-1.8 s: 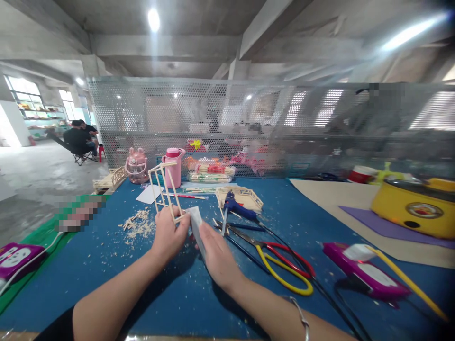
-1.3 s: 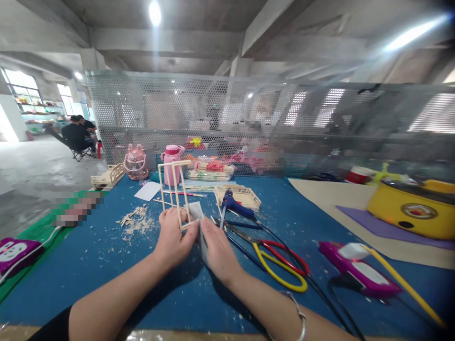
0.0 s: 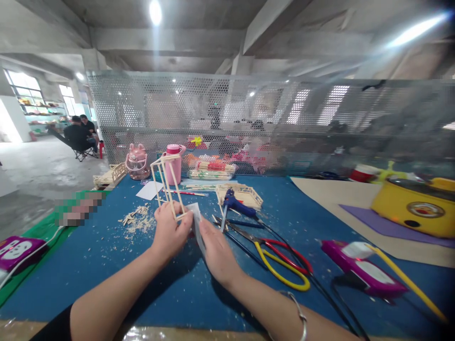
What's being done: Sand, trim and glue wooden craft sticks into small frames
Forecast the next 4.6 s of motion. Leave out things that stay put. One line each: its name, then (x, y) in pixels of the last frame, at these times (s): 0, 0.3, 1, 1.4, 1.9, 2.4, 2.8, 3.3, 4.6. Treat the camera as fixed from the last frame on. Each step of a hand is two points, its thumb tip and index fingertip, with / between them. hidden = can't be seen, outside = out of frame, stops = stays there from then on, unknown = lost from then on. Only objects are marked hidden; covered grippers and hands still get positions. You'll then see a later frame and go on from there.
wooden stick box frame: (168, 187) (166, 184) (169, 186) (167, 185) (159, 182) (186, 200) (180, 194) stops
folded white sandpaper: (196, 223) (194, 223) (193, 220) (193, 220) (189, 222) (196, 212) (199, 213) (199, 219) (199, 213)
left hand: (189, 214)/(189, 222) (186, 211)/(186, 219) (187, 213)/(186, 221) (186, 212)/(186, 220) (181, 207)/(182, 215) (198, 228)/(198, 234) (195, 222)/(193, 231) (193, 220)/(190, 228) (197, 221)/(195, 230)

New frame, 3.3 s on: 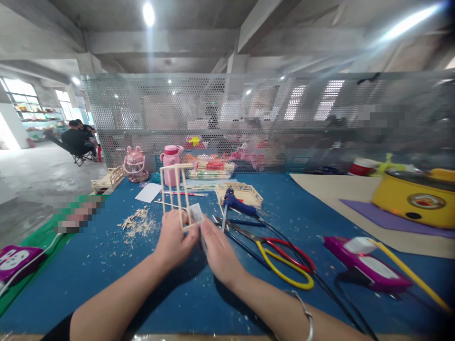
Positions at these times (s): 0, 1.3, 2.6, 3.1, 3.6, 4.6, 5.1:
wooden stick box frame: (177, 195) (178, 196) (185, 200) (164, 187) (174, 193) (175, 197) (168, 191)
left hand: (193, 221)/(190, 229) (196, 221)/(194, 231) (198, 225)/(195, 233) (186, 212)/(186, 221) (191, 216)/(190, 226) (195, 221)/(193, 230) (190, 217)/(189, 227)

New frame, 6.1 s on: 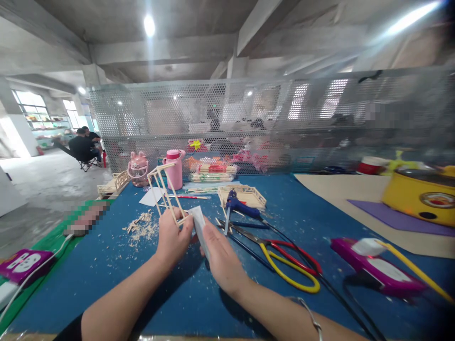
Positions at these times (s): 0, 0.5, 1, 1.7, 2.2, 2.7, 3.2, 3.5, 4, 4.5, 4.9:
wooden stick box frame: (166, 194) (179, 196) (187, 204) (189, 229) (188, 234) (186, 231) (185, 231) (186, 231) (186, 231) (187, 230) (183, 228)
folded white sandpaper: (199, 224) (199, 218) (239, 194) (233, 193) (236, 190) (234, 191) (232, 192) (235, 192) (232, 193) stops
left hand: (189, 218)/(190, 227) (196, 224)/(194, 230) (189, 239)/(187, 243) (182, 217)/(171, 201) (190, 233)/(186, 209) (219, 230)/(207, 209) (183, 211)/(177, 201) (134, 198)/(141, 195) (155, 222)/(162, 216) (175, 235)/(172, 216) (229, 228)/(215, 210)
right hand: (203, 221)/(193, 210) (203, 222)/(193, 209) (243, 189)/(233, 186) (237, 193)/(228, 185) (240, 191)/(230, 185) unknown

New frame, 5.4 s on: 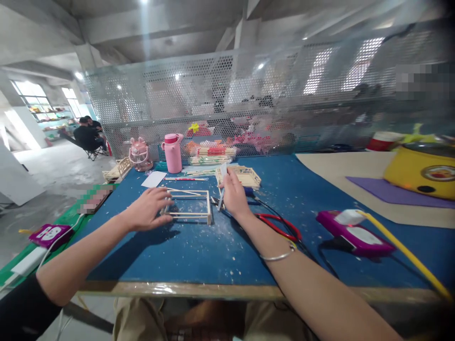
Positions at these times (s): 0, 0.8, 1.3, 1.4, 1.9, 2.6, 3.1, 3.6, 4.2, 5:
wooden stick box frame: (188, 207) (189, 198) (172, 181) (158, 176) (170, 177) (168, 171) (173, 175) (163, 172) (166, 172) (160, 168)
folded white sandpaper: (223, 172) (194, 187) (195, 188) (192, 191) (189, 192) (190, 195) (194, 198) (190, 201) (191, 205) (191, 206)
left hand: (171, 216)/(175, 205) (187, 187)/(191, 185) (167, 173)/(177, 186) (178, 181)/(182, 190) (186, 192)/(188, 201) (184, 189)/(184, 201) (186, 192)/(185, 201) (184, 191)/(184, 200) (182, 188)/(183, 197) (180, 188)/(180, 197)
right hand: (226, 172)/(220, 166) (196, 200)/(191, 179) (198, 195)/(191, 178) (195, 199)/(188, 181) (192, 199)/(185, 183) (192, 197)/(184, 186) (195, 194)/(185, 187) (192, 195)/(182, 189) (190, 197)/(182, 187) (191, 220)/(180, 187)

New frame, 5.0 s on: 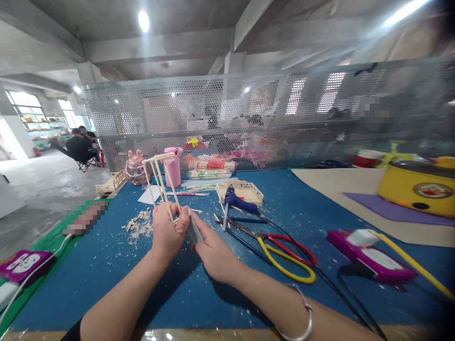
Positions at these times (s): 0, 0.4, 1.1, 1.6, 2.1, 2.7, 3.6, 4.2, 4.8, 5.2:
wooden stick box frame: (161, 185) (157, 185) (167, 192) (167, 192) (177, 196) (175, 196) (164, 190) (174, 194) (180, 199) (174, 197)
folded white sandpaper: (195, 227) (193, 226) (195, 221) (195, 224) (198, 215) (195, 216) (194, 227) (198, 218) (201, 217) (197, 224)
left hand: (184, 207)/(183, 217) (179, 202)/(178, 215) (187, 207)/(188, 220) (188, 208)/(189, 223) (194, 211)/(193, 224) (191, 211)/(191, 226) (189, 211)/(190, 223) (193, 212)/(193, 225) (196, 216)/(195, 230) (192, 216)/(191, 229)
right hand: (196, 245)/(182, 205) (195, 246)/(181, 206) (197, 241)/(189, 204) (197, 241)/(192, 205) (199, 239)/(195, 205) (198, 243)/(194, 206) (195, 237)/(189, 204) (196, 237)/(192, 203) (197, 235)/(197, 202) (197, 235)/(193, 204)

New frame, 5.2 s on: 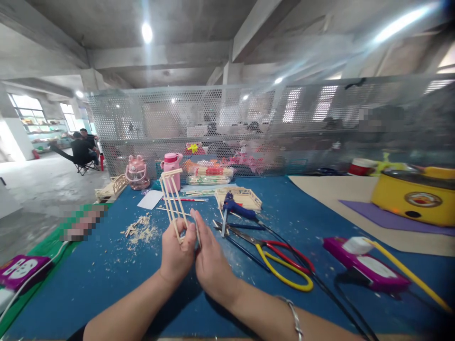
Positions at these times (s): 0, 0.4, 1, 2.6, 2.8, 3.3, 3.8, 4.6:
wooden stick box frame: (174, 204) (179, 207) (180, 207) (193, 212) (184, 208) (192, 208) (175, 207) (166, 228)
folded white sandpaper: (197, 230) (199, 229) (205, 222) (224, 231) (212, 233) (216, 235) (233, 206) (230, 216)
left hand: (192, 222)/(191, 236) (196, 223)/(197, 236) (200, 223)/(205, 231) (209, 232)/(209, 243) (204, 230)/(207, 240) (207, 232)/(208, 244) (171, 204)/(177, 215) (192, 230)/(185, 245)
right hand: (196, 242)/(193, 211) (197, 237)/(196, 208) (202, 238)/(201, 206) (216, 244)/(216, 211) (211, 249)/(213, 215) (211, 252)/(216, 217) (225, 211)/(229, 189) (220, 206)/(226, 193)

